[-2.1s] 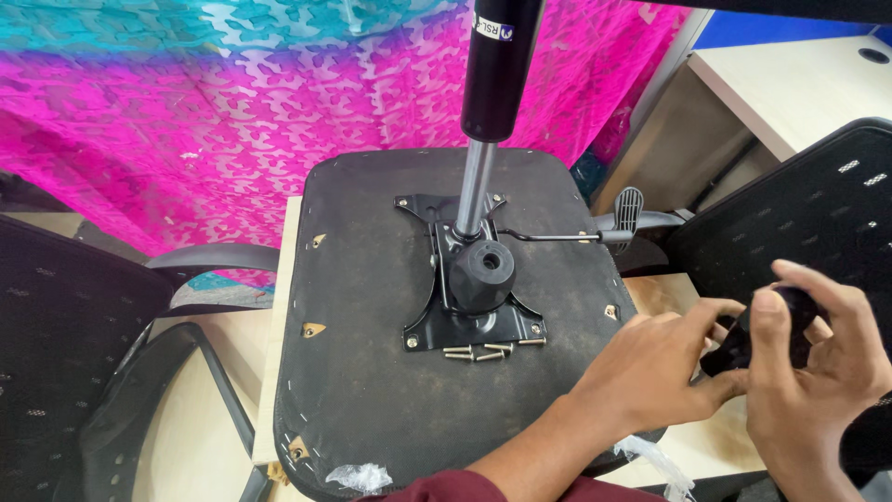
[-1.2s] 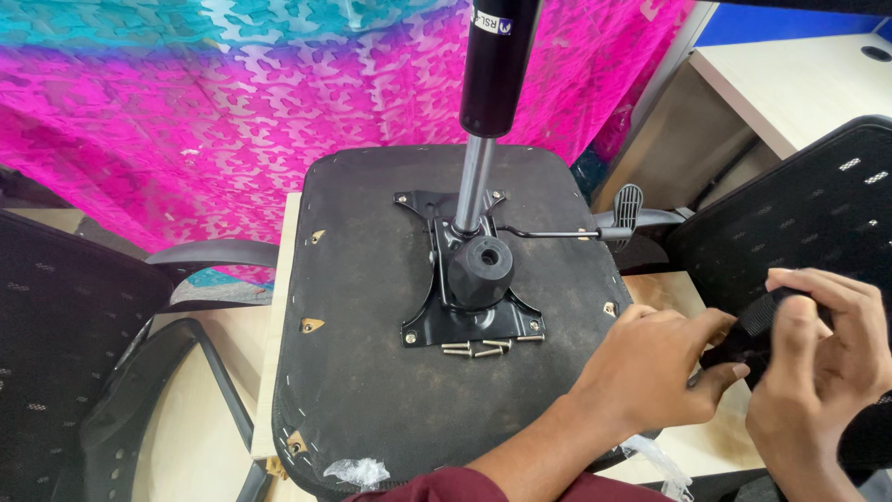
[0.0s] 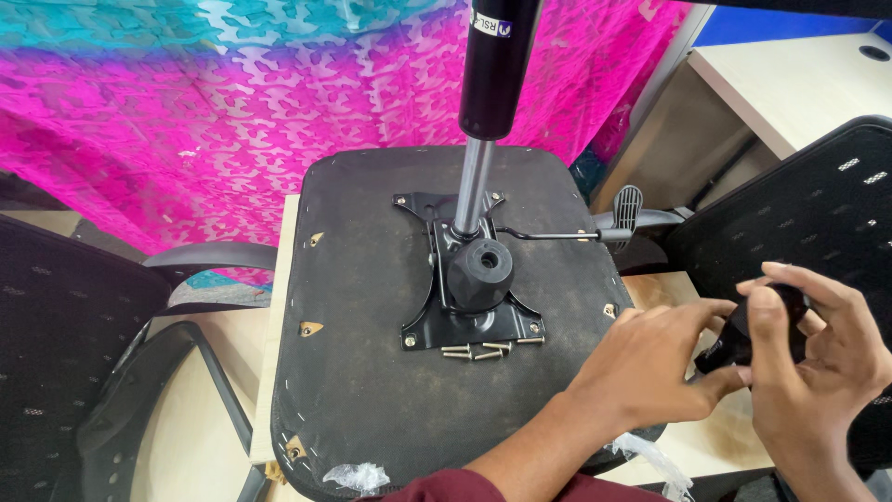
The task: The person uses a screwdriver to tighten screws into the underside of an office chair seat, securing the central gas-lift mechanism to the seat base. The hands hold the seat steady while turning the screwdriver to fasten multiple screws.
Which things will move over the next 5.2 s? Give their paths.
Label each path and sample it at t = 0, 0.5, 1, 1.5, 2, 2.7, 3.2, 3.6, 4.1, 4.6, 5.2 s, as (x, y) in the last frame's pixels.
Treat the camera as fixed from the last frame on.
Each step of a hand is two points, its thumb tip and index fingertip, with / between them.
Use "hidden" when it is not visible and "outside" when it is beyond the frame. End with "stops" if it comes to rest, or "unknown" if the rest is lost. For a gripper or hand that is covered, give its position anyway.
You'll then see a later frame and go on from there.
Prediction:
black-handled screwdriver: (725, 350) (722, 345) (713, 341) (718, 340) (714, 334) (718, 338) (715, 337) (717, 335) (715, 341) stops
left hand: (745, 376)/(722, 326) (744, 371)/(715, 335) (733, 367)/(714, 314) (735, 371)/(708, 335) (724, 361)/(710, 332) (724, 361)/(715, 332) (718, 357)/(718, 341) (717, 351)/(715, 332) (722, 364)/(714, 324) (721, 372)/(700, 333) (727, 379)/(700, 331)
right hand: (766, 298)/(772, 279) (778, 286)/(760, 276) (767, 291)/(756, 266) (737, 285)/(745, 265) (749, 286)/(754, 259) (759, 281)/(753, 263) (767, 286)/(751, 264) (757, 281)/(751, 264) (746, 291)/(747, 272) (733, 283)/(740, 274) (768, 298)/(759, 276)

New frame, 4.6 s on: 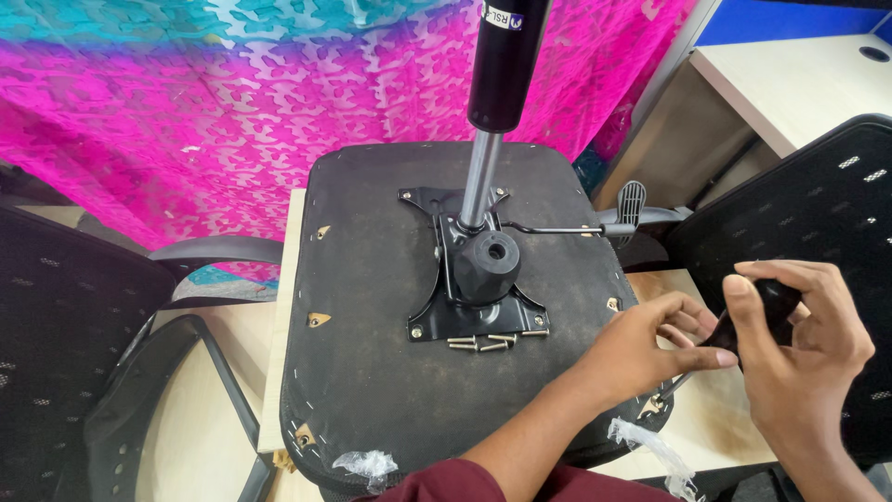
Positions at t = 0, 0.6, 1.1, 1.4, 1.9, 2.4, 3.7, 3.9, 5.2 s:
black-handled screwdriver: (723, 337) (722, 338) (737, 347) (739, 354) (738, 344) (735, 352) (698, 281) (696, 280) (708, 268)
silver screw: (535, 333) (535, 333) (535, 333) (535, 333) (535, 333) hidden (613, 305) (614, 306) (620, 299)
left hand: (728, 367)/(707, 329) (734, 373)/(707, 327) (736, 376)/(729, 339) (747, 386)/(726, 344) (741, 372)/(727, 341) (596, 325)/(588, 319) (615, 291)/(615, 286) (615, 296)/(620, 295) (624, 299)/(626, 292)
right hand: (742, 277)/(748, 268) (777, 293)/(767, 270) (768, 305)/(791, 297) (790, 308)/(795, 296) (772, 307)/(793, 296) (782, 301)/(801, 290) (749, 244)/(762, 236) (747, 244)/(760, 236) (776, 229)/(796, 215)

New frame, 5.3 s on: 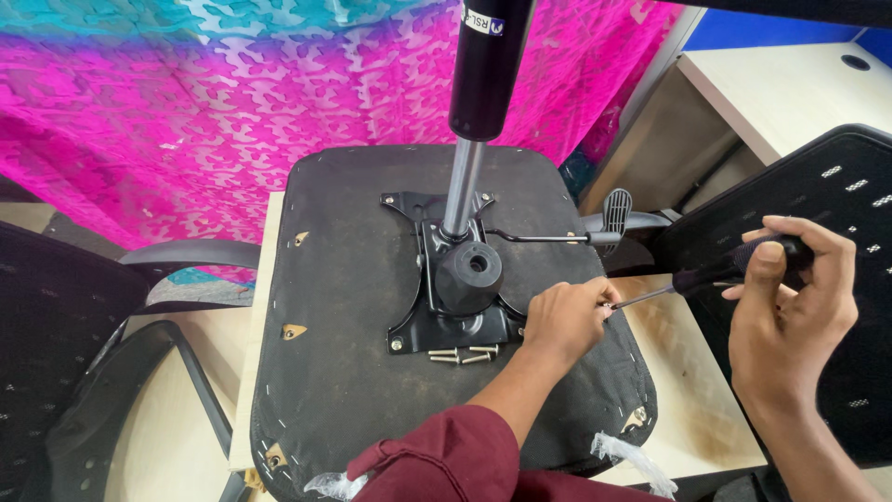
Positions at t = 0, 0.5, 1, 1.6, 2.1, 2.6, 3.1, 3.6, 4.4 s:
black-handled screwdriver: (694, 279) (688, 275) (673, 258) (668, 253) (664, 251) (664, 256) (661, 243) stops
left hand: (609, 306)/(613, 301) (610, 311)/(612, 305) (611, 309)/(610, 301) (609, 315)/(609, 301) (608, 317)/(610, 302) (638, 314)/(611, 274) (680, 257)/(656, 233) (675, 265)/(647, 242) (661, 264)/(654, 235)
right hand: (760, 238)/(776, 222) (752, 236)/(766, 221) (732, 203)/(731, 184) (706, 192)/(711, 179) (712, 194)/(717, 166) (733, 200)/(722, 163) (718, 196)/(706, 165) (684, 199)/(691, 177) (695, 187)/(684, 169)

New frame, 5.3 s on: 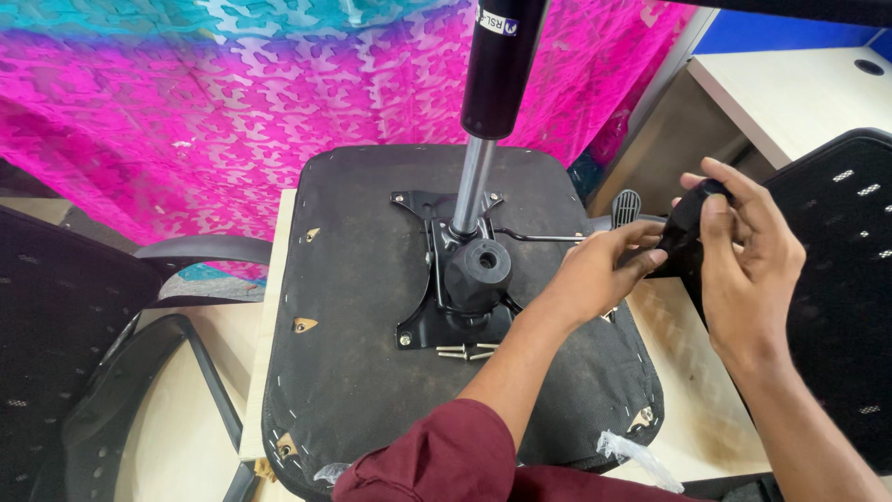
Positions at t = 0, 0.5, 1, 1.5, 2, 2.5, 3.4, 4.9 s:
left hand: (675, 262)/(669, 226) (675, 270)/(664, 231) (671, 268)/(657, 238) (677, 264)/(663, 226) (676, 273)/(655, 239) (680, 258)/(666, 228) stops
right hand: (707, 199)/(706, 168) (678, 202)/(691, 182) (707, 198)/(694, 175) (699, 200)/(694, 174) (687, 198)/(692, 185) (713, 199)/(709, 165) (705, 204)/(700, 177) (705, 201)/(701, 174)

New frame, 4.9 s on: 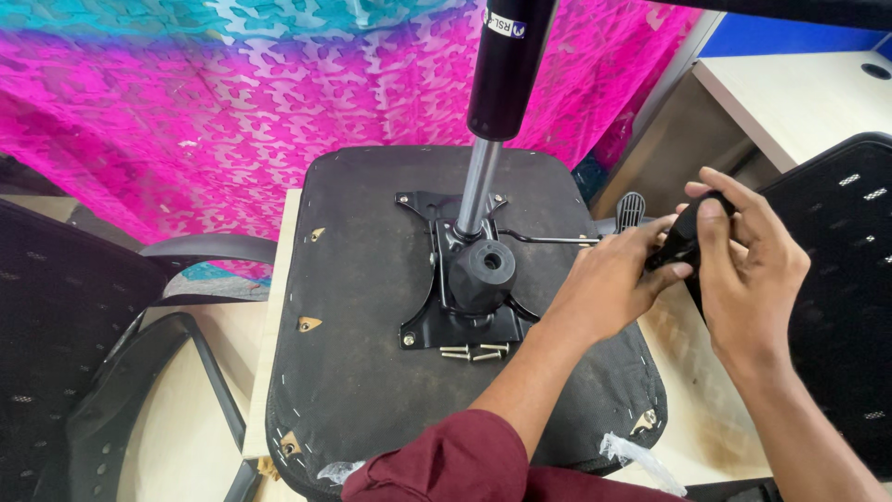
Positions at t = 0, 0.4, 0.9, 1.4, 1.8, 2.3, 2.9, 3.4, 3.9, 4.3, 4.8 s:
left hand: (687, 268)/(674, 237) (690, 275)/(665, 228) (686, 269)/(673, 233) (692, 279)/(663, 221) (687, 278)/(662, 237) (684, 275)/(669, 223) (681, 274)/(664, 247) (684, 279)/(665, 214) (685, 279)/(661, 243) (680, 274)/(662, 245) (682, 278)/(666, 222)
right hand: (709, 205)/(706, 178) (689, 210)/(695, 187) (714, 211)/(703, 184) (691, 205)/(693, 182) (686, 209)/(695, 187) (705, 214)/(696, 188) (705, 210)/(698, 185) (713, 208)/(706, 182) (690, 211)/(697, 198) (717, 210)/(705, 185) (696, 206)/(695, 181)

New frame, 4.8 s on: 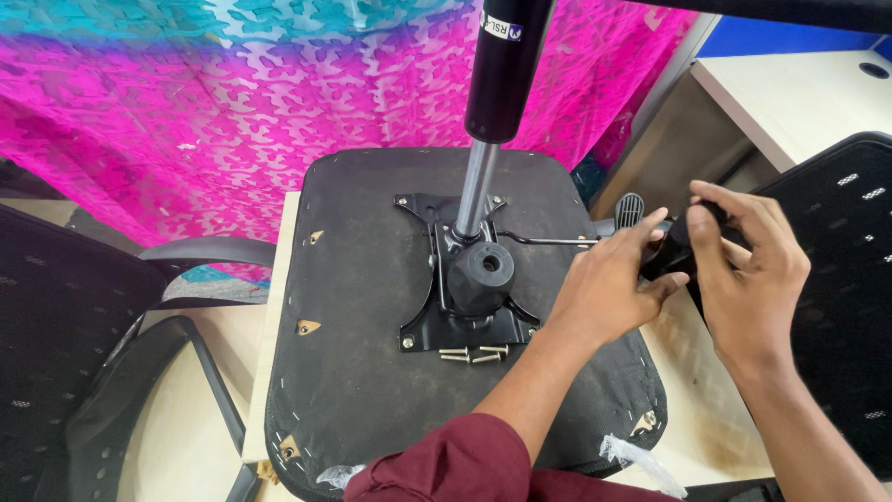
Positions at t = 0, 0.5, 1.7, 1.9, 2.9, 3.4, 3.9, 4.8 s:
left hand: (681, 279)/(665, 223) (681, 275)/(659, 252) (683, 277)/(663, 243) (680, 277)/(659, 255) (686, 286)/(662, 249) (680, 276)/(667, 257) (684, 277)/(664, 227) (681, 279)/(658, 258)
right hand: (695, 206)/(693, 182) (704, 214)/(698, 190) (693, 208)/(697, 187) (708, 210)/(696, 189) (690, 211)/(695, 200) (718, 213)/(700, 195) (700, 217)/(698, 192) (688, 216)/(692, 204)

